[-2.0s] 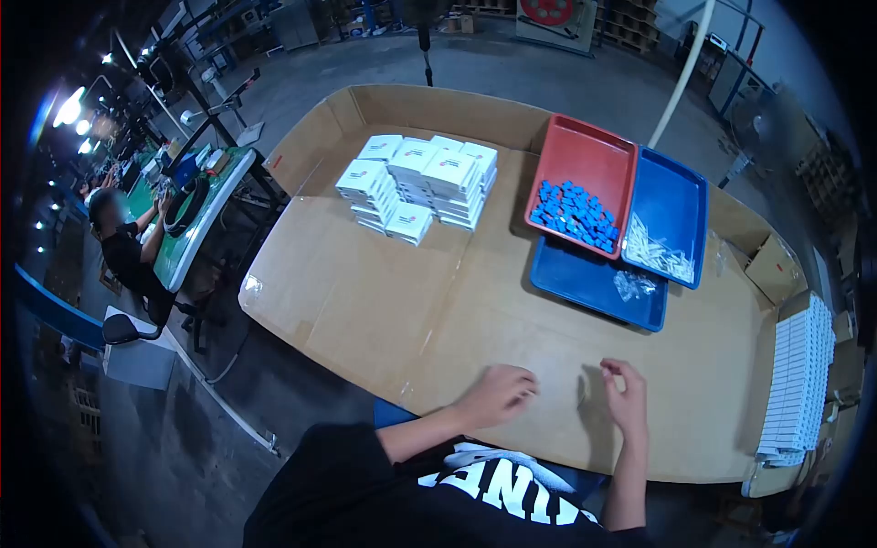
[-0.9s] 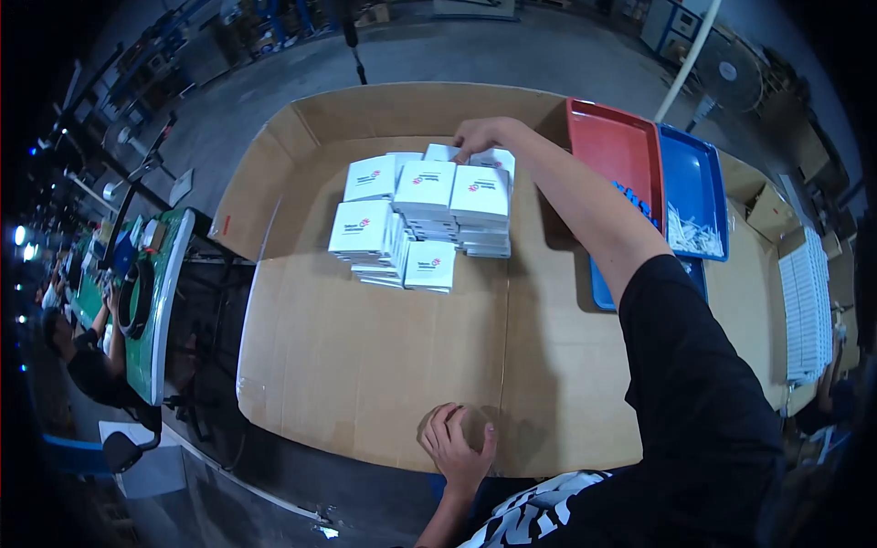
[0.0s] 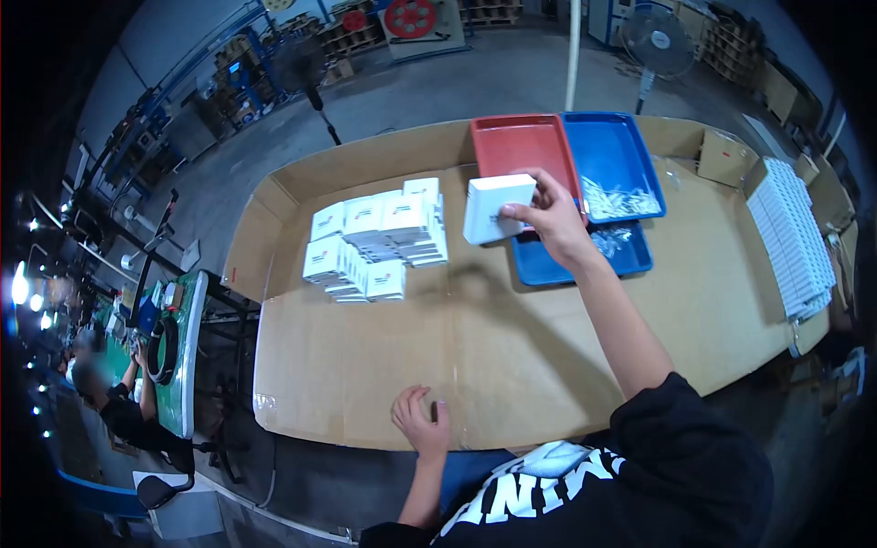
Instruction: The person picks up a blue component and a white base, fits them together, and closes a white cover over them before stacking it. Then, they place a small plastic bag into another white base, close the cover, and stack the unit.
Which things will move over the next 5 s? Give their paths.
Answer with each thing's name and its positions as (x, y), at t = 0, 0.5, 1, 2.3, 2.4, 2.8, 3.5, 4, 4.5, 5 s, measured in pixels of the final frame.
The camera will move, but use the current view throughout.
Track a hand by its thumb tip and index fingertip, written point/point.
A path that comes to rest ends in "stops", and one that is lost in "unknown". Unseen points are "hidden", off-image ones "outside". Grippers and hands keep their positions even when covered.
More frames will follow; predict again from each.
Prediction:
small white box with printed lid: (499, 208) (583, 369) (574, 368) (546, 372) (544, 374) (547, 408) (541, 416) (557, 442) (569, 427) (561, 431)
left hand: (442, 401)/(426, 390) (544, 344)/(580, 361) (560, 363)/(583, 354) (528, 360)/(553, 348) (526, 364)/(551, 350) (533, 403)/(549, 385) (549, 434)/(533, 394) (541, 424)/(561, 406) (556, 409)/(577, 406) (547, 416)/(565, 409)
right hand: (503, 211)/(510, 180) (589, 375)/(581, 338) (568, 395)/(567, 349) (544, 413)/(539, 349) (543, 416)/(535, 352) (562, 453)/(536, 389) (568, 439)/(550, 388) (559, 452)/(548, 418) (561, 459)/(573, 404) (558, 461)/(564, 411)

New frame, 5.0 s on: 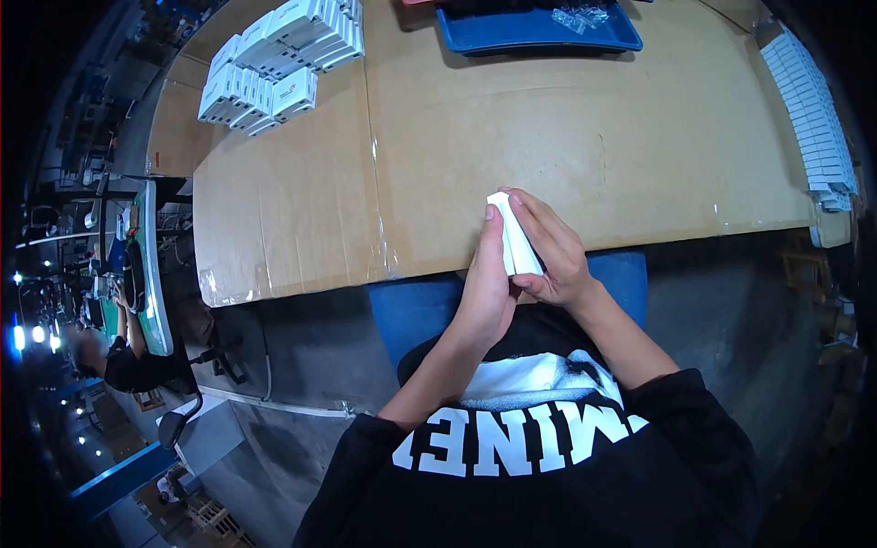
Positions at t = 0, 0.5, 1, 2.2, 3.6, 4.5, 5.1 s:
small white box with printed lid: (514, 236) (498, 235) (472, 236) (497, 260) (522, 259) (481, 229) (477, 230)
left hand: (485, 207)/(524, 206) (469, 212)/(497, 191) (445, 250)/(441, 184) (500, 297)/(481, 202) (486, 216)/(544, 219) (456, 224)/(491, 198) (467, 222)/(486, 211)
right hand: (508, 285)/(513, 198) (513, 265)/(503, 195) (486, 279)/(487, 215) (501, 271)/(501, 211) (506, 312)/(511, 226) (498, 273)/(489, 214) (503, 258)/(495, 222)

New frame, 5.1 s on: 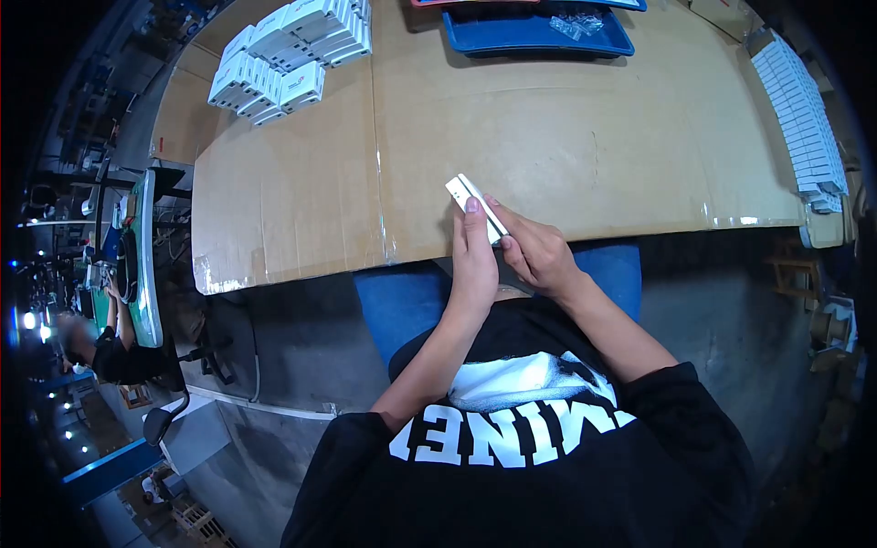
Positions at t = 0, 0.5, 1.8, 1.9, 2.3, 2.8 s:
small white box with printed lid: (476, 210) (497, 206) (490, 221) (482, 226) (473, 245) (465, 230)
left hand: (467, 200)/(485, 195) (516, 240)/(458, 164) (512, 259)/(466, 173) (512, 258)/(456, 177) (474, 283)/(450, 199) (471, 284)/(439, 189)
right hand: (500, 238)/(493, 201) (513, 210)/(500, 196) (493, 230)/(487, 201) (486, 233)/(481, 200) (480, 260)/(473, 210) (484, 264)/(477, 211)

